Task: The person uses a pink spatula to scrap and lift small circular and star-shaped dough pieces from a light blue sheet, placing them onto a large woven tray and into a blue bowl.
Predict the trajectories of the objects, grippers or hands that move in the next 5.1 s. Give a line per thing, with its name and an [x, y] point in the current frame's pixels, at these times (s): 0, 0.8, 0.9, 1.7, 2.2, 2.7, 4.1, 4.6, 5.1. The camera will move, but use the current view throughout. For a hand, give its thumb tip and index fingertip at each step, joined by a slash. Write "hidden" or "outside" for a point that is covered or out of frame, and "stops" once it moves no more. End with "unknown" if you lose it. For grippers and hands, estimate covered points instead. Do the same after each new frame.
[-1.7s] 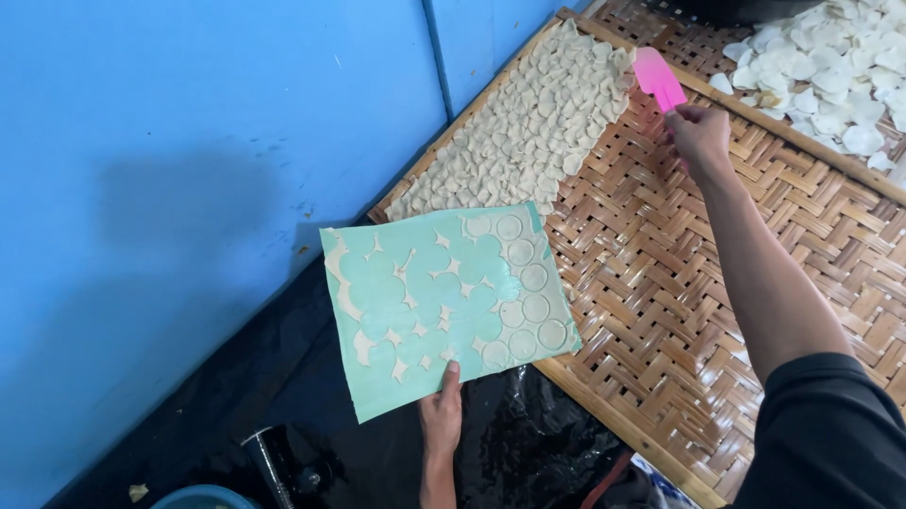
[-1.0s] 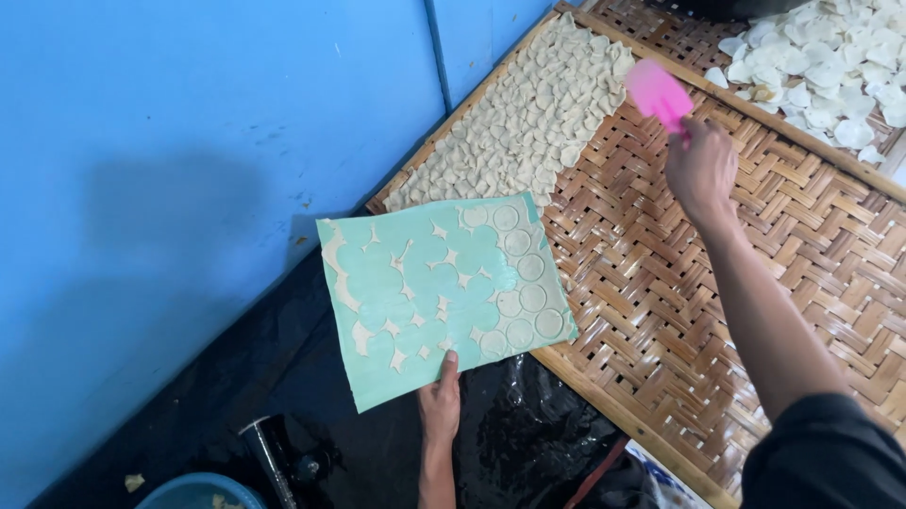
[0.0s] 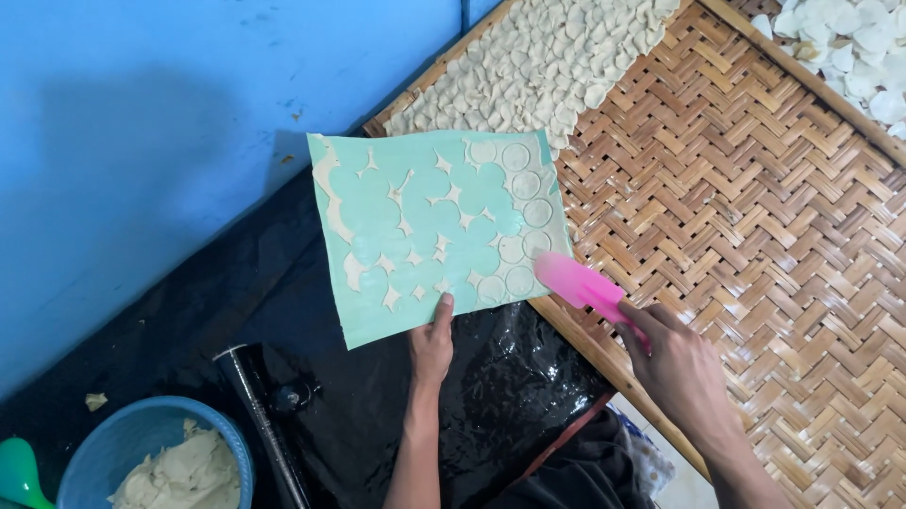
pink spatula: [599, 294] [590, 296] [590, 293] [601, 273] [717, 70] [727, 31] [564, 290] [555, 285] [548, 293]
right hand: [620, 327]/[623, 308] [609, 327]/[611, 310] [608, 325]/[611, 309] [630, 311]/[615, 297] [717, 108]/[717, 99] [723, 56]/[726, 53] [590, 317]/[588, 301] [581, 313]/[578, 296] [577, 315]/[571, 297]

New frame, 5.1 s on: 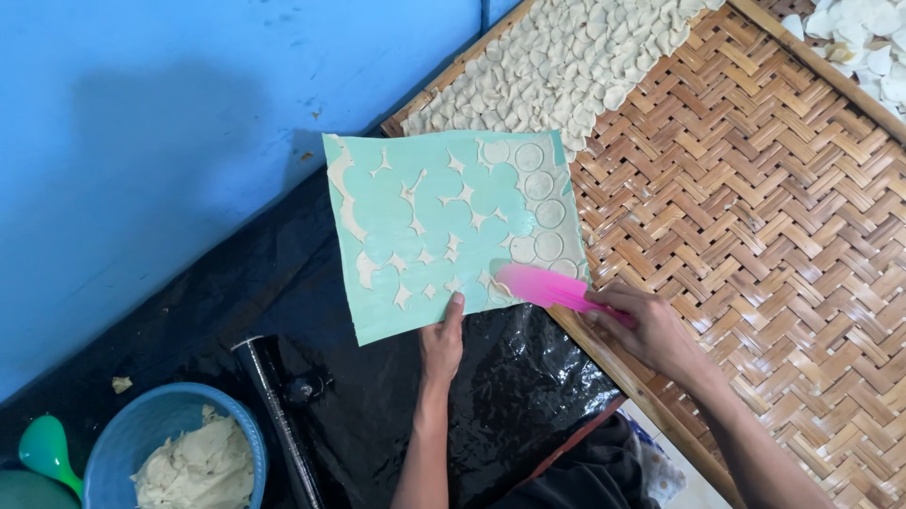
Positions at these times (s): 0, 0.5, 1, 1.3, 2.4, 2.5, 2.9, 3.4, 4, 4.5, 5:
pink spatula: [565, 293] [571, 293] [718, 134] [750, 44] [621, 211] [611, 245] [616, 262] [627, 264] [615, 263] [609, 266] [642, 206]
right hand: [594, 315]/[588, 297] [604, 318]/[595, 302] [722, 174]/[723, 164] [750, 76]/[752, 73] [651, 243]/[647, 227] [637, 279]/[633, 264] [634, 299]/[639, 286] [646, 300]/[653, 284] [637, 293]/[641, 281] [635, 300]/[630, 286] [667, 247]/[652, 243]

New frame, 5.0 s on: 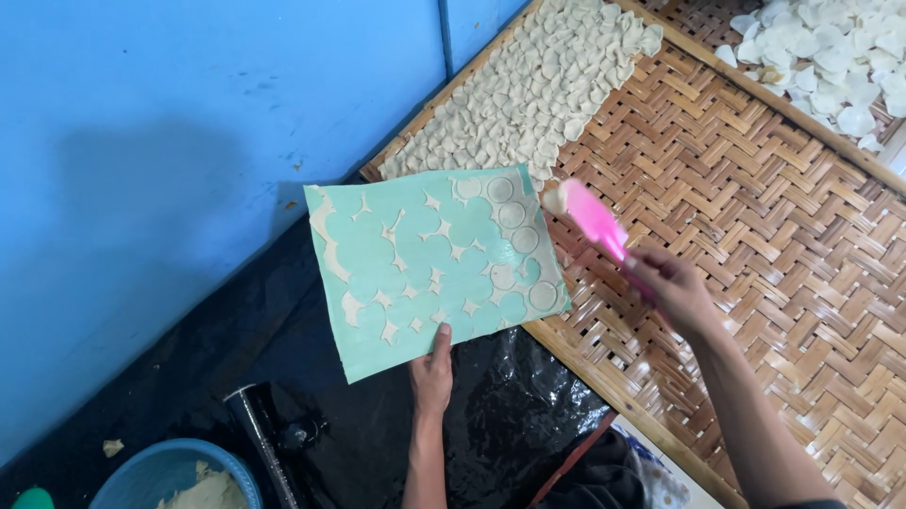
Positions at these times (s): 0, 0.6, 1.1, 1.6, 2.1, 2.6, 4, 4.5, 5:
light blue-green plastic sheet: [435, 264] [437, 263] [435, 262] [422, 260] [422, 248] stops
pink spatula: [603, 230] [670, 79] [674, 71] [608, 249] [606, 305] [607, 309] [613, 293] [682, 122] [682, 103]
left hand: [444, 328]/[445, 317] [443, 328]/[436, 313] [442, 325]/[433, 311] [440, 325]/[423, 298] [443, 317]/[429, 287] stops
right hand: [631, 267]/[618, 264] [671, 108]/[674, 108] [694, 112]/[695, 82] [630, 283]/[626, 265] [625, 348]/[629, 327] [625, 348]/[628, 329] [636, 327]/[627, 320] [684, 157]/[682, 152] [686, 126]/[689, 124]

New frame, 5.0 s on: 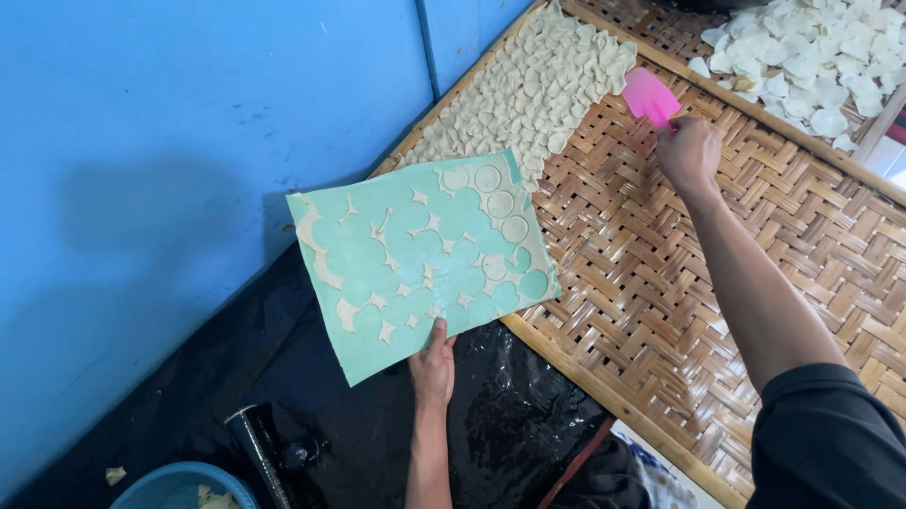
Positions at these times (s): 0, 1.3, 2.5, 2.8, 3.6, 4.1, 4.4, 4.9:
pink spatula: [658, 107] [555, 270] [642, 139] [644, 124] [581, 263] [571, 249] [565, 249] [569, 256]
left hand: [441, 323]/[424, 298] [441, 324]/[427, 300] [441, 327]/[425, 303] [440, 327]/[426, 305] [441, 330]/[427, 306] [442, 329]/[432, 311] stops
right hand: [664, 128]/[667, 127] [578, 296]/[575, 283] [652, 168]/[650, 164] [649, 151]/[650, 146] [599, 292]/[600, 275] [591, 274]/[595, 258] [583, 272]/[588, 263] [594, 289]/[590, 274]

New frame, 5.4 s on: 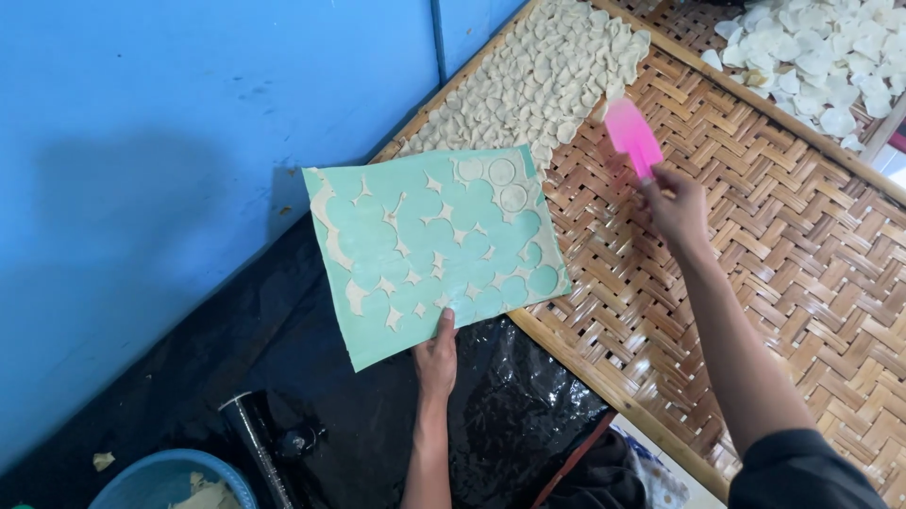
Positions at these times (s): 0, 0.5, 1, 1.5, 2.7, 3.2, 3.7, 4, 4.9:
pink spatula: [640, 147] [648, 129] [595, 220] [573, 210] [565, 226] [624, 168] [639, 136] [642, 141] [557, 191]
right hand: [643, 184]/[643, 171] [652, 158]/[655, 146] [617, 251]/[615, 233] [586, 238]/[592, 220] [588, 258]/[583, 243] [637, 203]/[637, 190] [647, 165]/[650, 153] [652, 179]/[657, 166] [577, 215]/[578, 202]

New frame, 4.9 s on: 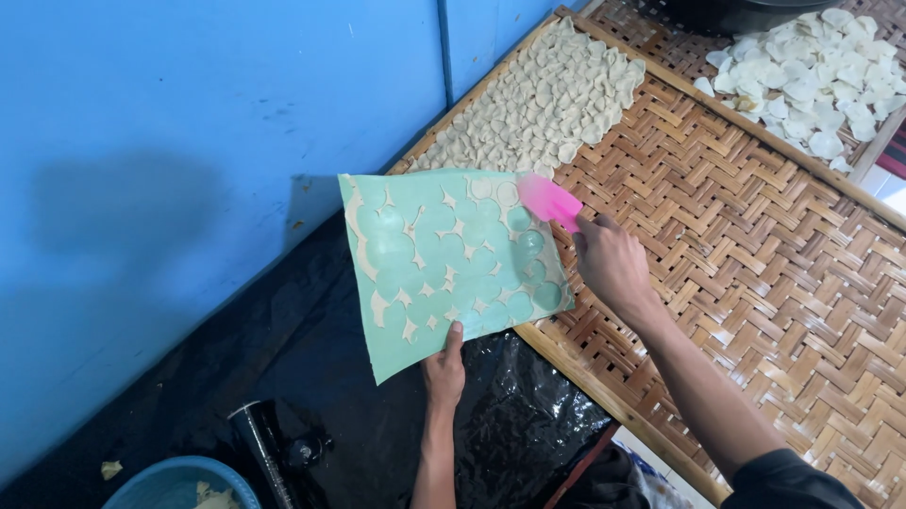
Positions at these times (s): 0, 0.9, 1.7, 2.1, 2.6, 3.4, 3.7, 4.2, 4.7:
light blue-green plastic sheet: [450, 264] [445, 263] [446, 263] [447, 263] [449, 264] [444, 263] [445, 263] [444, 265] [407, 394]
pink spatula: [561, 209] [573, 203] [634, 177] [602, 200] [546, 211] [533, 206] [550, 197] [576, 187] [576, 246]
left hand: [456, 327]/[453, 312] [452, 326]/[445, 310] [455, 328]/[450, 313] [454, 328]/[447, 313] [456, 328]/[449, 311] [454, 327]/[448, 312] [453, 328]/[445, 312] [451, 331]/[442, 311] [329, 423]/[335, 396]
right hand: [581, 232]/[582, 219] [591, 238]/[584, 227] [641, 207]/[643, 197] [626, 228]/[627, 214] [566, 239]/[564, 221] [553, 236]/[551, 220] [567, 232]/[566, 219] [587, 223]/[590, 207] [596, 284]/[596, 268]

